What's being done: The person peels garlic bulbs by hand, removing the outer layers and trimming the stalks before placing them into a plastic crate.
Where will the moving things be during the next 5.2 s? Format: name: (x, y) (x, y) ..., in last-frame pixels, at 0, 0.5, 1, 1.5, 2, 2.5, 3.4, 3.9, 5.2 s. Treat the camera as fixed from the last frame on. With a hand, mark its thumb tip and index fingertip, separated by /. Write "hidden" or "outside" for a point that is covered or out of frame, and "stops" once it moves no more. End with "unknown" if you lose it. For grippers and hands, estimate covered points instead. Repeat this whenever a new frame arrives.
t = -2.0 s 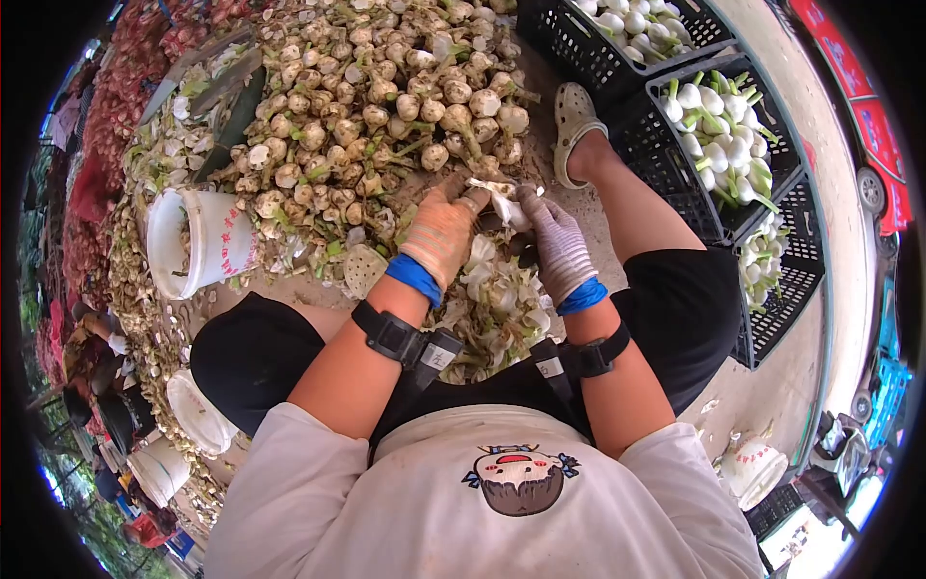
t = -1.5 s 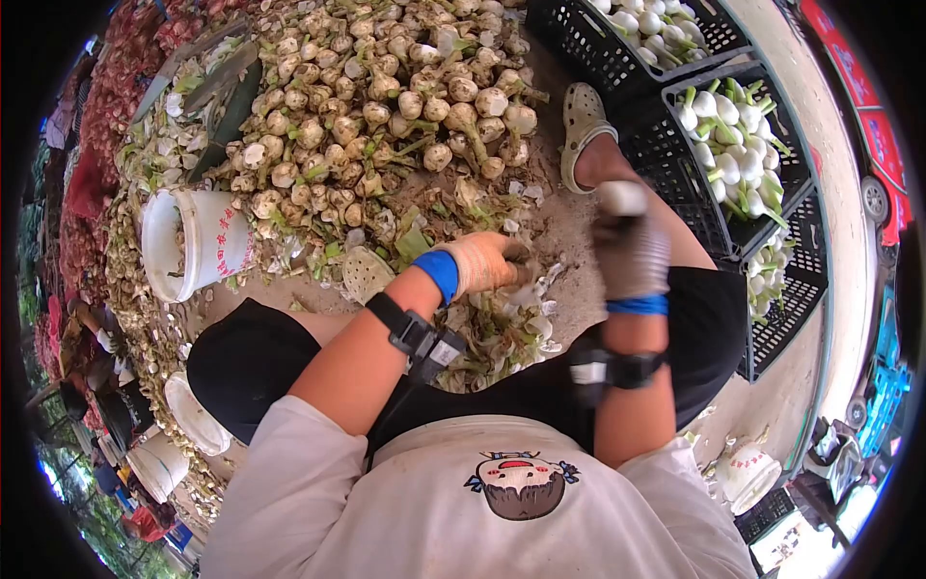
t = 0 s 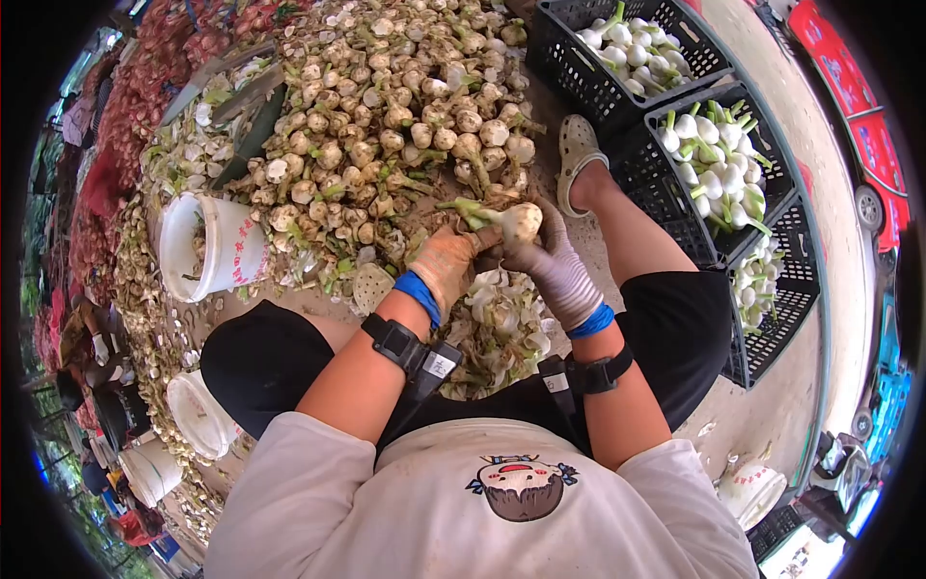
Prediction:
garlic bulb with green stalk: (521, 221) (526, 261) (548, 238) (629, 63) hidden hidden hidden hidden hidden
garlic bulb with long green stalk: hidden hidden hidden hidden (394, 186) (472, 269) (507, 271) (500, 232) (616, 47)
left hand: (496, 231)/(493, 219) (499, 270)/(511, 250) (477, 224)/(486, 219) (396, 204)/(376, 181) (383, 194)/(383, 177) (475, 242)/(464, 219) (431, 253)/(419, 238) (447, 254)/(461, 253) (489, 268)/(486, 244)
right hand: (534, 225)/(519, 208) (547, 213)/(529, 210) (563, 219)/(534, 216) (640, 129)/(603, 124) (457, 202)/(465, 163) (463, 287)/(480, 224) (533, 235)/(501, 244) (500, 204)/(476, 200) (610, 98)/(587, 83)

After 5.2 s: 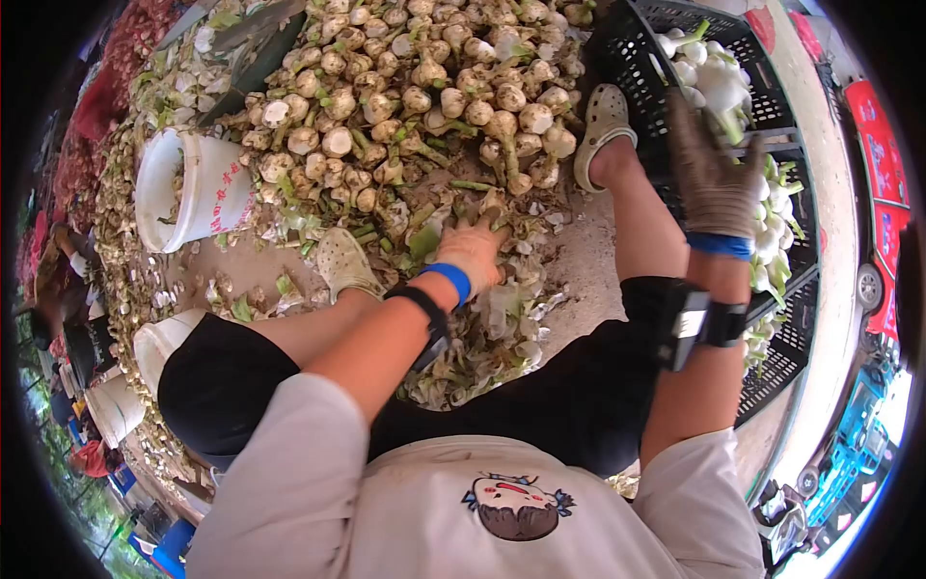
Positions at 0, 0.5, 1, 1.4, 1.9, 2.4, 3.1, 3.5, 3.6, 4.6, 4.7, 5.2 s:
small garlic bulb: hidden hidden (469, 214) (503, 305) (554, 355) (575, 293) hidden hidden hidden hidden hidden hidden
garlic bulb with short stalk: hidden hidden hidden hidden hidden hidden hidden (572, 239) (568, 259) (592, 309) (572, 291) (606, 267)
left hand: (501, 276)/(503, 247) (430, 235)/(430, 221) (451, 232)/(459, 218) (489, 291)/(487, 274) (529, 370)/(543, 333) (521, 315)/(532, 284) (490, 115)/(485, 110) (576, 224)/(558, 193) (582, 254)/(547, 221) (525, 263)/(542, 240) (511, 230)/(518, 208) (536, 261)/(543, 242)
right hand: (696, 138)/(674, 110) (462, 280)/(467, 263) (476, 232)/(495, 190) (501, 330)/(514, 276) (601, 312)/(562, 301) (591, 268)/(567, 266) (606, 232)/(604, 210) (563, 264)/(600, 211) (556, 288)/(586, 233) (634, 257)/(577, 267) (620, 258)/(570, 263) (639, 245)/(611, 235)

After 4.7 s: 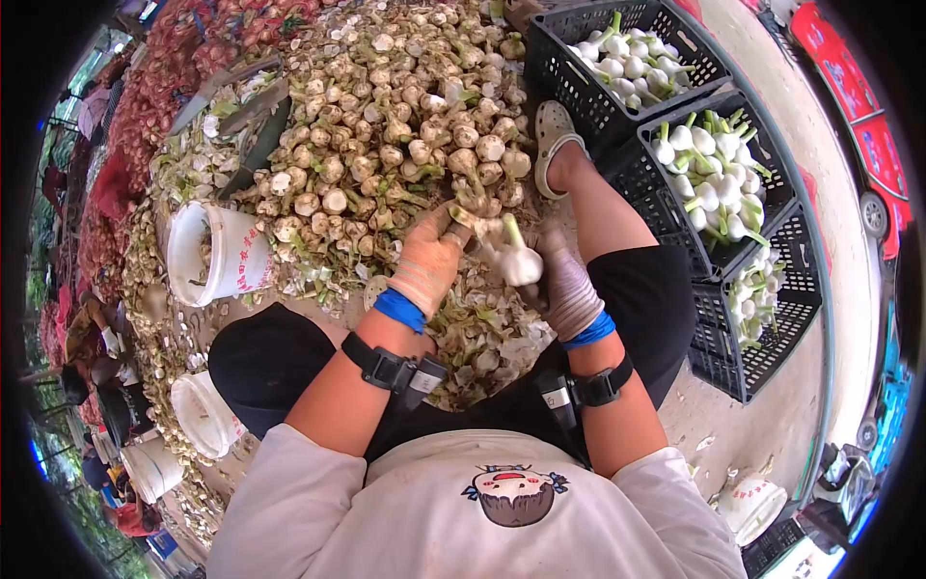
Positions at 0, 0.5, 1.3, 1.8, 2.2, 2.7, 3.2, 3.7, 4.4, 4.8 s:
garlic bulb with short stalk: (521, 265) (547, 239) hidden hidden hidden hidden hidden hidden hidden hidden
large garlic bulb with thick stalk: (463, 161) (463, 161) (515, 215) (515, 240) (522, 243) (529, 256) (546, 251) (606, 47) stops
garlic bulb with short stalk: hidden hidden hidden hidden hidden hidden hidden hidden (497, 207) (512, 227)
left hand: (463, 230)/(466, 212) (490, 250)/(495, 236) (491, 169)/(488, 174) (479, 226)/(481, 211) (486, 245)/(482, 229) (436, 211)/(438, 204) (461, 286)/(483, 261) (493, 201)/(494, 175) (483, 188)/(476, 182) (487, 233)/(474, 208)
right hand: (543, 221)/(510, 240) (570, 213)/(542, 211) (511, 225)/(533, 181) (535, 232)/(513, 217) (544, 218)/(505, 242) (552, 218)/(511, 239) (563, 210)/(537, 211) (612, 127)/(577, 124) (493, 227)/(495, 175) (516, 230)/(501, 203)

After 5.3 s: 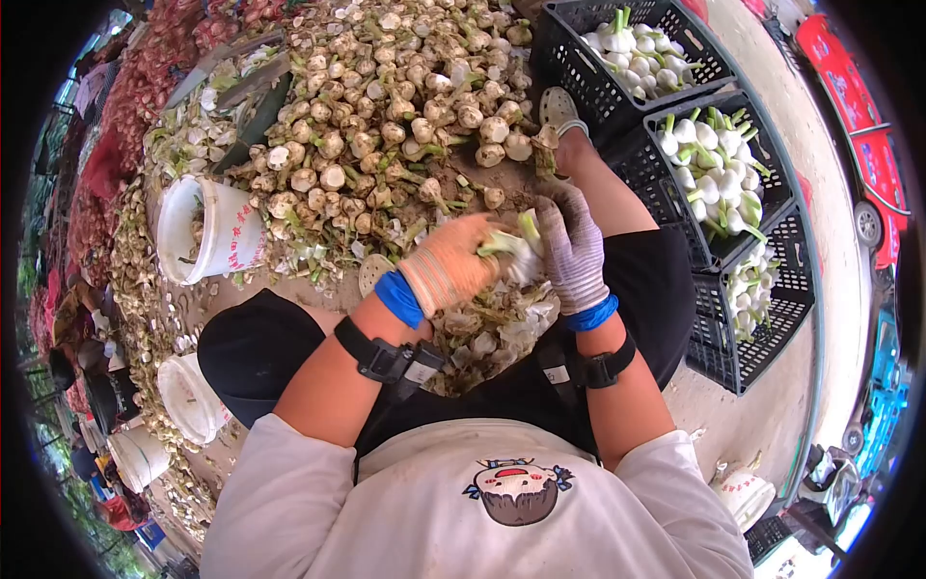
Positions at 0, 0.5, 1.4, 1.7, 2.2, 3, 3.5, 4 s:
garlic bulb with short stalk: (531, 258) (533, 232) hidden hidden hidden hidden hidden hidden
garlic bulb with green stalk: hidden hidden (467, 189) (500, 173) (537, 212) (574, 203) hidden hidden
garlic bulb with green stalk: hidden hidden hidden hidden hidden (497, 186) (517, 186) (519, 207)
left hand: (508, 256)/(504, 240) (475, 223)/(486, 207) (458, 181)/(457, 175) (482, 178)/(476, 156) (516, 232)/(523, 209) (528, 269)/(534, 251) (510, 207)/(508, 183) (507, 195)/(497, 188)
right hand: (550, 197)/(544, 187) (547, 200)/(527, 207) (501, 172)/(509, 156) (499, 191)/(506, 144) (559, 186)/(529, 200) (623, 184)/(604, 176) (558, 176)/(559, 181) (512, 232)/(524, 190)

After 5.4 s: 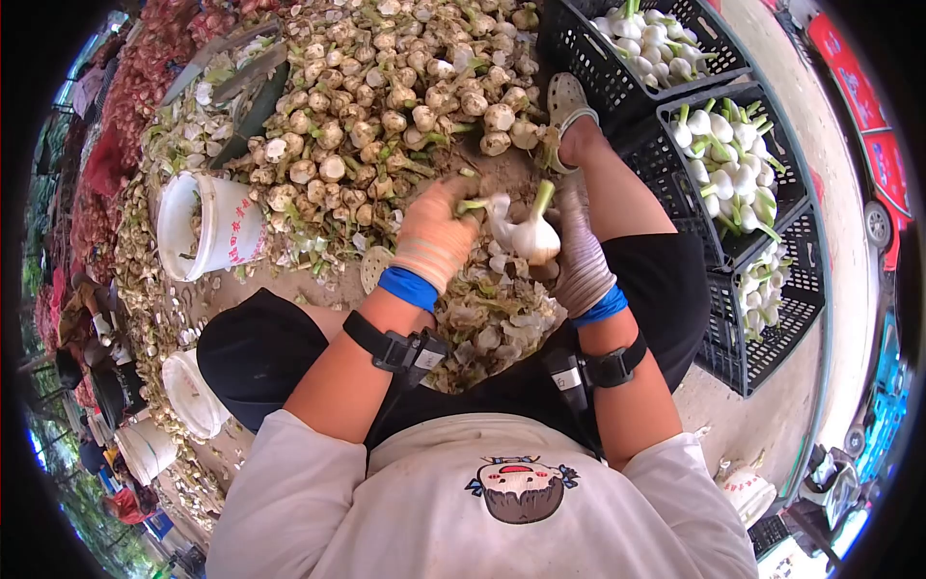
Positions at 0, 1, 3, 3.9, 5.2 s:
round garlic bulb: (495, 143) (502, 116) (543, 223) hidden hidden
garlic bulb with long stalk: (499, 117) (499, 117) (499, 117) (501, 147) (505, 208)
left hand: (477, 209)/(470, 185) (501, 122)/(500, 98) (501, 226)/(509, 199) (493, 159)/(489, 138) (456, 203)/(456, 183)
right hand: (553, 193)/(520, 218) (622, 141)/(583, 147) (557, 191)/(535, 194) (544, 124)/(540, 132) (530, 170)/(510, 181)

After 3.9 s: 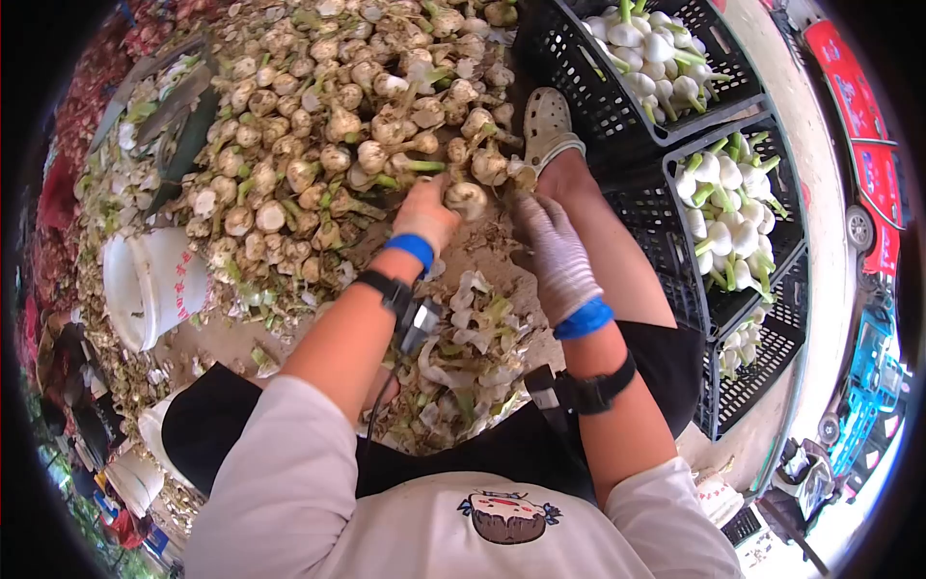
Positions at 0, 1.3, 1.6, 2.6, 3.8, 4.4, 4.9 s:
garlic bulb with long stalk: (464, 200) (466, 334) (491, 306) (604, 26) stops
large garlic bulb: hidden hidden hidden (448, 291) (488, 325) hidden hidden
garlic bulb with green stalk: hidden hidden hidden hidden (405, 260) (447, 214) (451, 324)
left hand: (454, 212)/(450, 182) (406, 332)/(404, 303) (458, 378)/(469, 352) (420, 272)/(414, 258) (400, 322)/(423, 309) (426, 203)/(417, 195) (433, 293)/(427, 289)
right hand: (521, 201)/(515, 200) (500, 307)/(474, 301) (516, 270)/(494, 266) (441, 316)/(439, 258) (514, 293)/(479, 291) (473, 230)/(486, 200) (428, 348)/(465, 287)

